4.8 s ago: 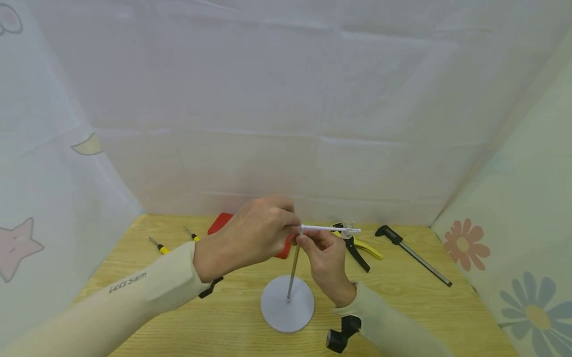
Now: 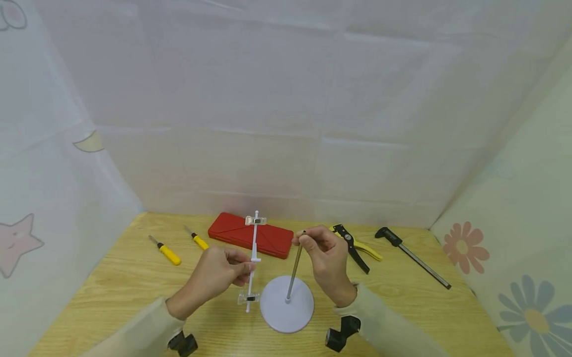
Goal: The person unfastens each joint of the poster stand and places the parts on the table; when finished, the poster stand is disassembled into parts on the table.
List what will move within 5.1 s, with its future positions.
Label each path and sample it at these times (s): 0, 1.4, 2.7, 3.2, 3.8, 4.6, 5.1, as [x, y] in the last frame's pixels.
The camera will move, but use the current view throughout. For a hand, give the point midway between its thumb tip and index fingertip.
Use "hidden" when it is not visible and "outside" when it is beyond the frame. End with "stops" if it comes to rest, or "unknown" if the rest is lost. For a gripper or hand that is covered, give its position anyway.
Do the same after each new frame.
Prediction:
white plastic crossbar with clear clips: [254, 260] [251, 292] [249, 301] [249, 302] [249, 301] [252, 281] [252, 281]
left hand: [247, 266] [242, 297] [240, 307] [241, 307] [241, 307] [241, 296] [262, 280]
right hand: [292, 239] [293, 238] [293, 237] [293, 238] [292, 238] [289, 240] [284, 249]

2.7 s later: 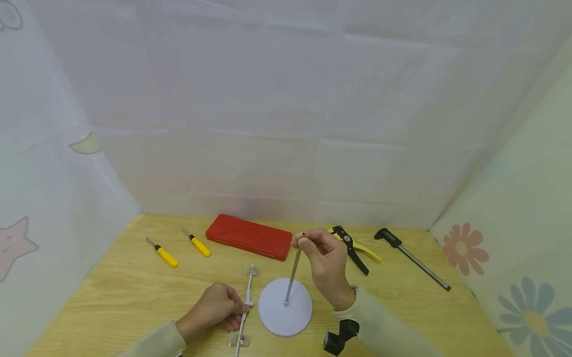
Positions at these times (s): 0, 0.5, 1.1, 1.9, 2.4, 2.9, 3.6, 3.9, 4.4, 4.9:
white plastic crossbar with clear clips: [247, 304] [246, 305] [247, 305] [250, 284] stops
left hand: [238, 310] [238, 310] [238, 310] [239, 299] [260, 283] [283, 294] [280, 303] stops
right hand: [291, 240] [291, 241] [290, 241] [287, 243] [282, 252] [278, 262] [274, 283] stops

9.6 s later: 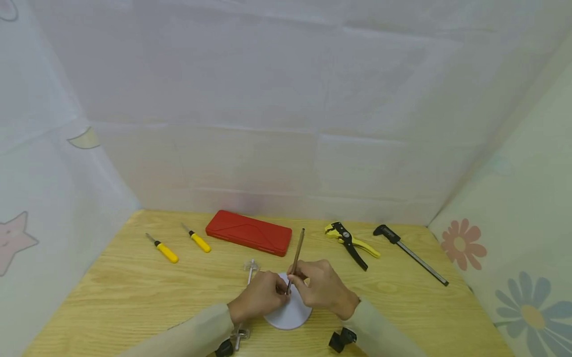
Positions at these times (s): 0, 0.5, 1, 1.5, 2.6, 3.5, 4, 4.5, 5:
long metal rod: [296, 261] [317, 239] [316, 241] [310, 250] [317, 269] [321, 276] [321, 284] [319, 292] [318, 298]
right hand: [281, 277] [294, 258] [297, 258] [295, 266] [305, 280] [310, 288] [310, 295] [309, 303] [307, 304]

